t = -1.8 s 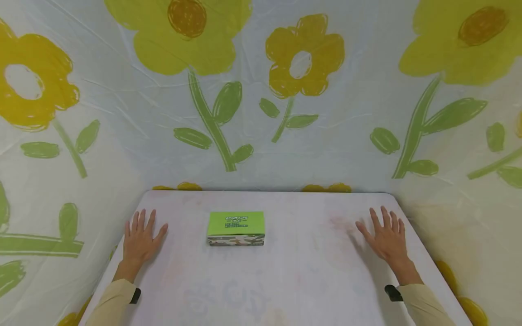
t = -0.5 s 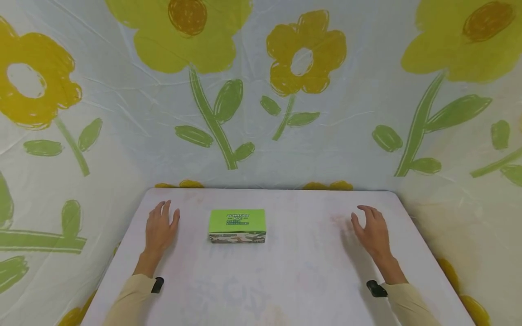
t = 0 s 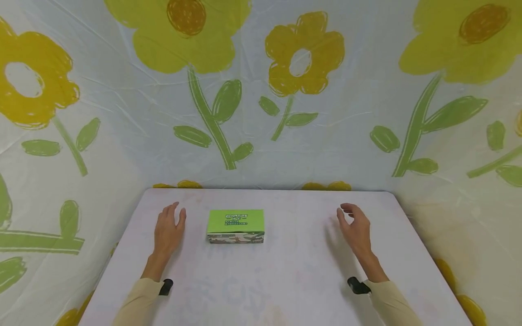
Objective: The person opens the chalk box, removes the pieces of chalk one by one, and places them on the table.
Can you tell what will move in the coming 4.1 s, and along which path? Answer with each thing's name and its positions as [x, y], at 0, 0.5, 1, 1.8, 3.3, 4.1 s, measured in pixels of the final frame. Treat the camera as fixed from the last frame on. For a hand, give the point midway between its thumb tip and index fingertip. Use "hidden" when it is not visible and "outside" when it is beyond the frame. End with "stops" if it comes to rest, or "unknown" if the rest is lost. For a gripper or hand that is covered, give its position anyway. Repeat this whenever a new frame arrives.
green-lidded chalk box: [236, 226] [236, 226] [236, 226] [241, 226] [252, 229] [251, 230]
left hand: [189, 207] [201, 207] [212, 207] [224, 213] [238, 228] [238, 228]
right hand: [349, 208] [335, 209] [320, 209] [300, 214] [278, 226] [269, 228]

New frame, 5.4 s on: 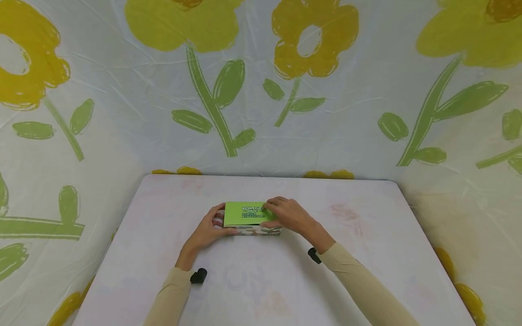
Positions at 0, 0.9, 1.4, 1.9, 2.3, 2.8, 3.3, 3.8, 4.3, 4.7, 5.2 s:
right hand: [271, 218] [268, 217] [266, 217] [266, 213] [267, 211] [277, 217] [285, 218] [289, 214] [290, 201] [290, 193] [288, 186]

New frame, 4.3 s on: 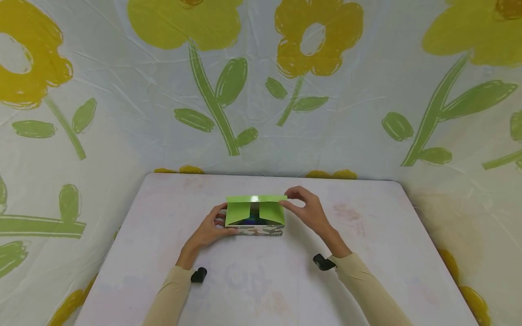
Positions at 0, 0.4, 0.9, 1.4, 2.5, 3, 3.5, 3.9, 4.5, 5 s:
left hand: [241, 217] [241, 217] [241, 217] [241, 217] [242, 217] [240, 215] [241, 216] [244, 217] [239, 214] [228, 216]
right hand: [292, 200] [292, 193] [290, 185] [291, 184] [289, 188] [292, 188] [290, 205] [280, 218] [285, 216] [300, 214]

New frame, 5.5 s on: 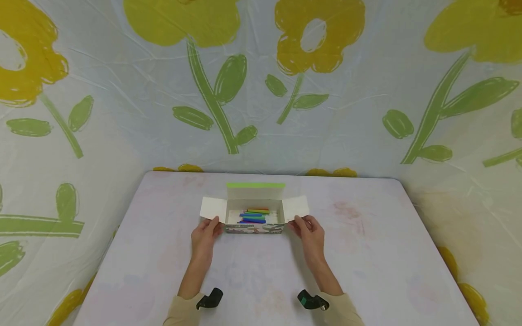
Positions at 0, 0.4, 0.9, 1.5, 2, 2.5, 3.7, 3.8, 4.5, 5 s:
left hand: [227, 219] [228, 221] [231, 222] [232, 224] [229, 222] [228, 220] [242, 225] stops
right hand: [305, 219] [303, 223] [298, 224] [295, 225] [299, 222] [303, 220] [296, 225] [293, 224] [277, 212] [267, 212]

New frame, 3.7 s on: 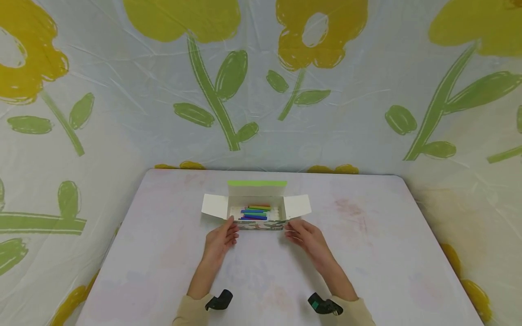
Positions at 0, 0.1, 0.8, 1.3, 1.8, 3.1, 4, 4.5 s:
blue chalk stick: [255, 216] [255, 216] [255, 216] [255, 216] [255, 216] [254, 214] [263, 199] [277, 199]
right hand: [297, 222] [295, 221] [279, 209] [269, 209] [262, 211] [265, 215] [272, 203] [285, 202]

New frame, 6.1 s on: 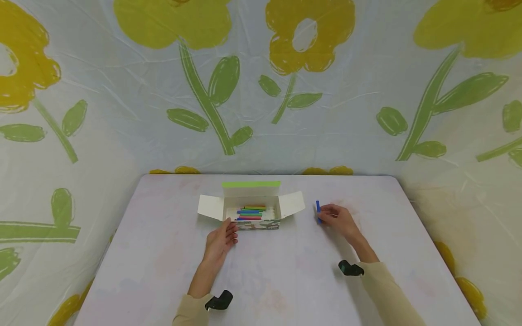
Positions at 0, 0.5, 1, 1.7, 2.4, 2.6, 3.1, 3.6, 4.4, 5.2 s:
right hand: [327, 212] [328, 216] [328, 207] [307, 191] [274, 204] [268, 206] [261, 210] [261, 212] [267, 211] [260, 216]

